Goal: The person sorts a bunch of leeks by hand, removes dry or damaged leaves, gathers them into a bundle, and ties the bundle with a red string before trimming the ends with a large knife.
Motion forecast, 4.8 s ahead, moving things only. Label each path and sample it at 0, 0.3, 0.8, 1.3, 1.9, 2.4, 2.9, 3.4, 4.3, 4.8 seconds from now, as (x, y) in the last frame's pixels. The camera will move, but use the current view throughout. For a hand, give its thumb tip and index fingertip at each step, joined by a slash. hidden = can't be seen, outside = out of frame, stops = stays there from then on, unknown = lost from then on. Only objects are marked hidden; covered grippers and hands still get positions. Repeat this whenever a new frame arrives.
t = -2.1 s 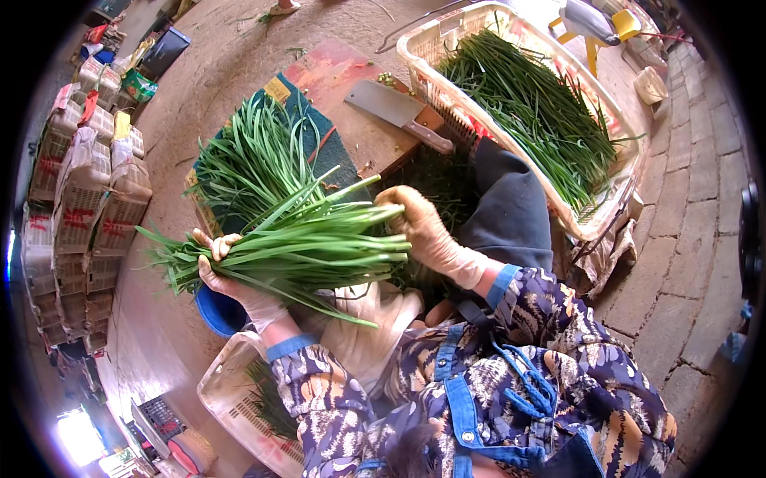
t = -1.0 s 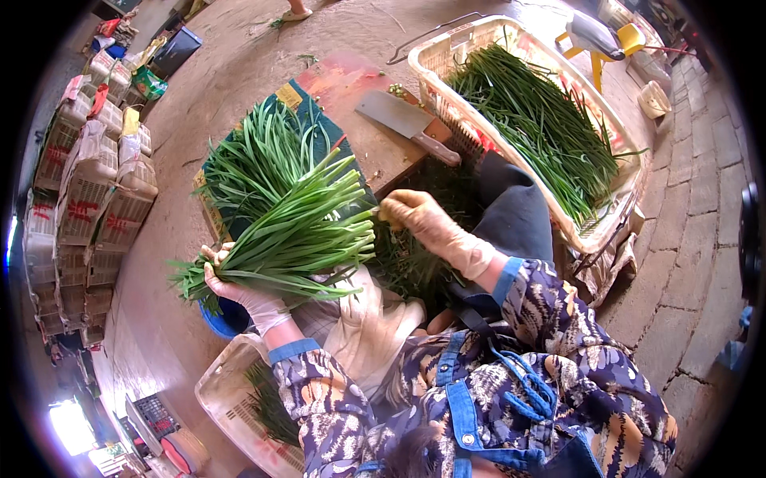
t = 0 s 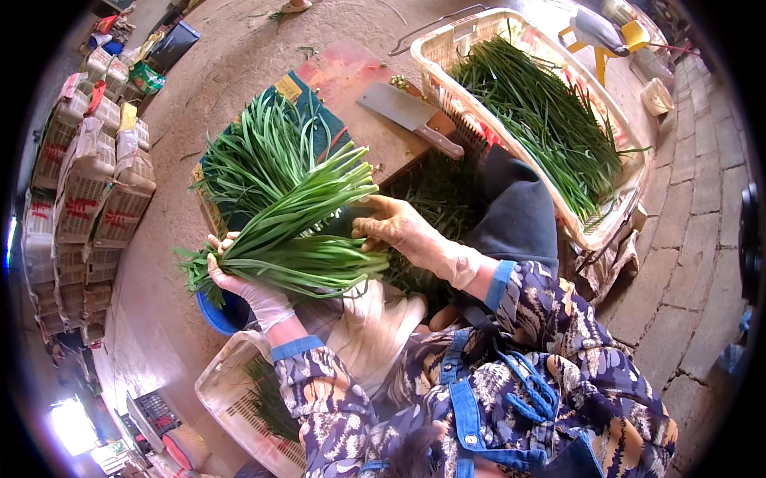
bunch of green leeks: (291, 233) (291, 230) (298, 237) (296, 241) (293, 231) (291, 226) (290, 225) (293, 227) (295, 226) (291, 211)
left hand: (212, 255)/(212, 235) (214, 249)/(216, 226) (207, 258)/(212, 235) (205, 259)/(207, 232) (210, 256)/(213, 234) (211, 260)/(216, 240) (213, 259)/(220, 241) stops
right hand: (353, 222)/(349, 217) (328, 225)/(324, 213) (399, 226)/(402, 216) (379, 220)/(371, 222) (376, 214)/(363, 205) (366, 243)/(353, 221) (355, 241)/(346, 220) (381, 225)/(369, 209) (384, 273)/(386, 263) (406, 240)/(400, 224)

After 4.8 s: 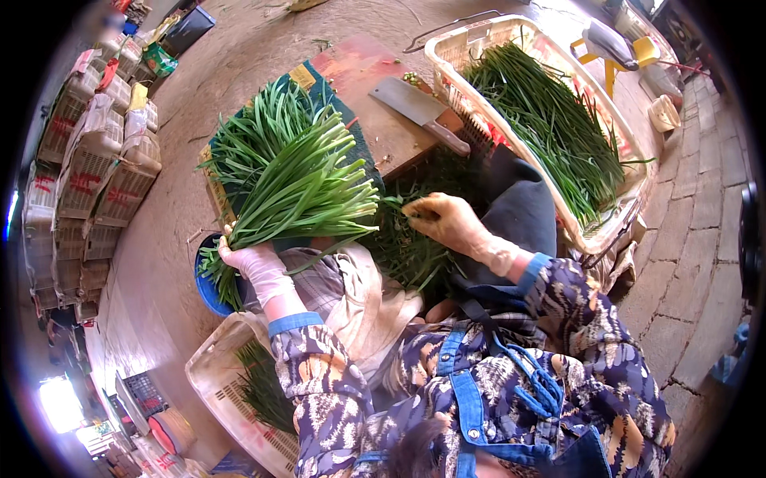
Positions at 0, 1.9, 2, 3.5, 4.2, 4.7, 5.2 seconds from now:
left hand: (220, 236)/(229, 222) (232, 226)/(246, 208) stops
right hand: (413, 226)/(408, 211) (361, 232)/(346, 220) (364, 235)/(346, 223) (452, 215)/(454, 202) (442, 191)/(443, 190) (385, 202)/(385, 193) (388, 240)/(389, 202)

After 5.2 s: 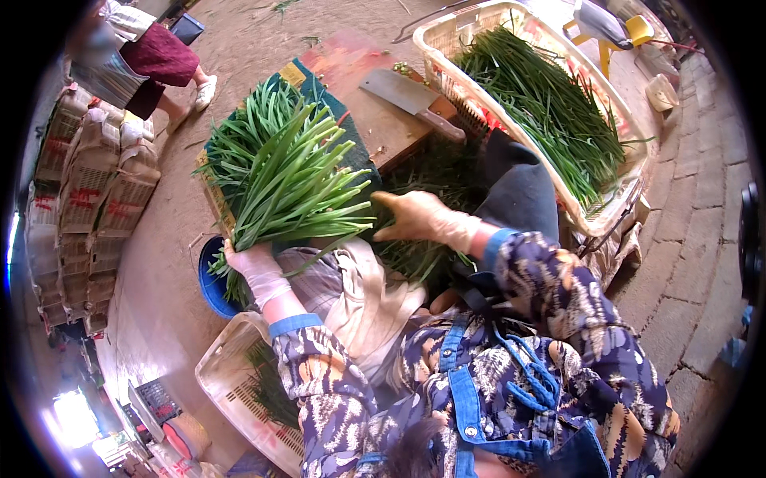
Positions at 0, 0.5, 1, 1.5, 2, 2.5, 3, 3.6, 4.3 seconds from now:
bunch of green leeks: (293, 191) (289, 189) (291, 201) (288, 221) (282, 215) (284, 222) (294, 222) (285, 235) (255, 261)
single leek leaf: hidden hidden hidden hidden (354, 203) (407, 205) hidden hidden hidden
left hand: (224, 238)/(234, 217) (223, 244)/(232, 223) (215, 246)/(221, 225) (207, 243)/(207, 223) (209, 240)/(211, 221) (207, 253)/(207, 234) (204, 243)/(201, 220) (167, 235)/(173, 181) (121, 277)/(123, 215)
right hand: (381, 236)/(379, 198) (365, 245)/(353, 232) (389, 213)/(388, 214) (385, 241)/(386, 234) (360, 217)/(359, 208) (444, 218)/(444, 221) (374, 226)/(378, 220) (395, 219)/(377, 194) (489, 197)/(488, 177)

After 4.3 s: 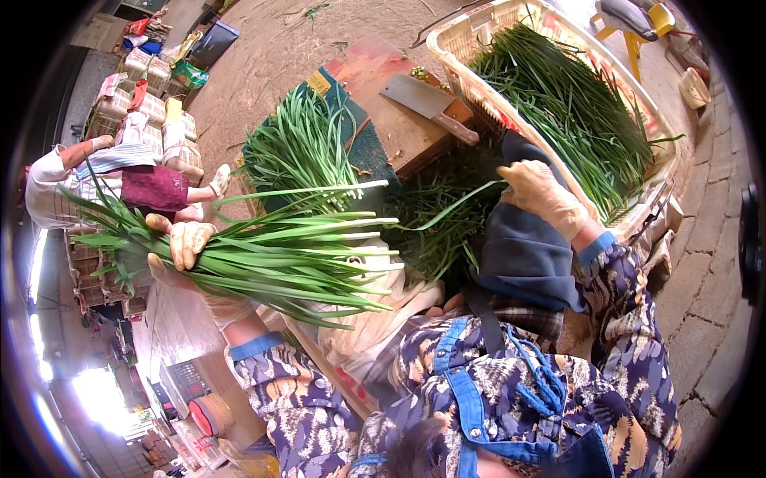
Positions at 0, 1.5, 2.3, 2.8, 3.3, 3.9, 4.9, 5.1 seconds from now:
bunch of green leeks: (263, 253) (393, 185) (392, 171) (396, 160) (392, 161) (362, 173) (345, 273) (344, 273)
left hand: (151, 260)/(154, 213) (413, 235)/(425, 233) (425, 217)/(439, 208) (422, 208)/(448, 195) (419, 220)/(446, 202) (365, 269)/(363, 253) (279, 340)/(273, 298) (284, 343)/(278, 300)
right hand: (508, 201)/(509, 180) (403, 200)/(415, 187) (439, 198)/(438, 184) (417, 249)/(407, 209) (416, 256)/(399, 231) (469, 232)/(464, 210) (377, 286)/(375, 270) (360, 300)/(355, 285)

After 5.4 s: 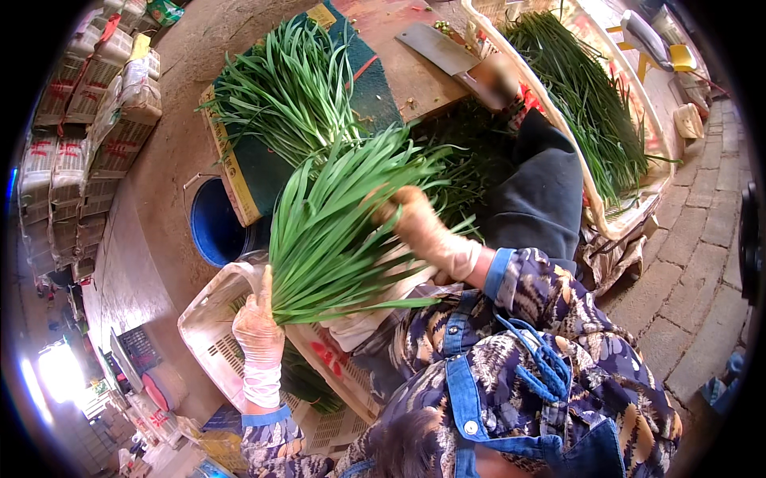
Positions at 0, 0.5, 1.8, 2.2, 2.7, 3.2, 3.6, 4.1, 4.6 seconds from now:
bunch of green leeks: (337, 233) (330, 244) (294, 249) (476, 33) (286, 7) (290, 82) (282, 81) hidden hidden
large pile of green leeks: (287, 90) (287, 90) (287, 90) (287, 90) (287, 90) (266, 99) (269, 96) (280, 92) (300, 89)
left hand: (266, 316)/(266, 267) (268, 327)/(255, 287) (197, 319)/(180, 278) (411, 180)/(373, 106) (256, 149)/(260, 152) (283, 112)/(283, 127) (288, 118)/(276, 131) (304, 104)/(259, 128) (313, 106)/(265, 125)
right hand: (370, 202)/(367, 207) (455, 250)/(455, 239) (450, 386)/(379, 361) (427, 113)/(410, 106) (288, 71)/(292, 54) (288, 133)/(314, 85) (297, 138)/(289, 98) (309, 99)/(305, 79) (373, 141)/(378, 139)

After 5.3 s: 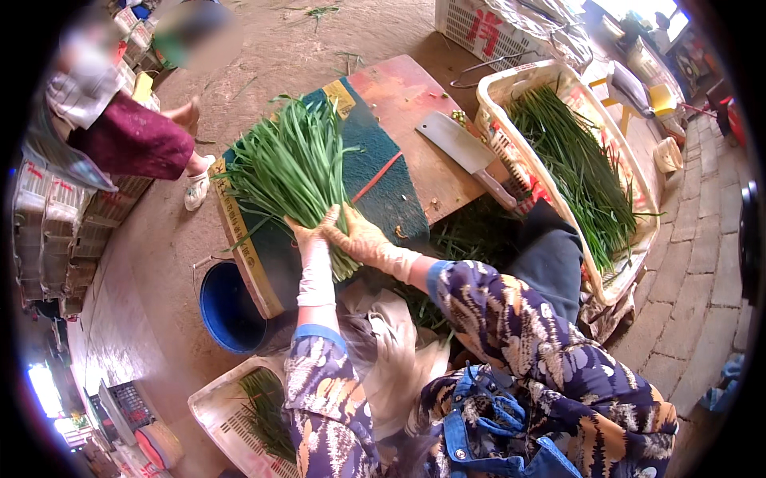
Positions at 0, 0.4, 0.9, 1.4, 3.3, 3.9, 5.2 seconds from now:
large pile of green leeks: (297, 173) (313, 177) (314, 188) (297, 188) stops
small bunch of green leeks: hidden hidden hidden (311, 174) (366, 140) stops
red string: (377, 176) (382, 177) (383, 186) (385, 199) (385, 199) hidden (374, 189)
left hand: (334, 206)/(293, 207) (347, 201)/(295, 208) (282, 221)/(273, 231) (318, 221)/(328, 218) (342, 218)/(300, 220) (303, 252)/(306, 253) (313, 234)/(305, 239)
right hand: (322, 229)/(347, 202) (392, 169)/(391, 160) (377, 203)/(376, 187) (346, 243)/(352, 196) (345, 210)/(346, 204) (347, 204)/(376, 182) (386, 188)/(385, 184)

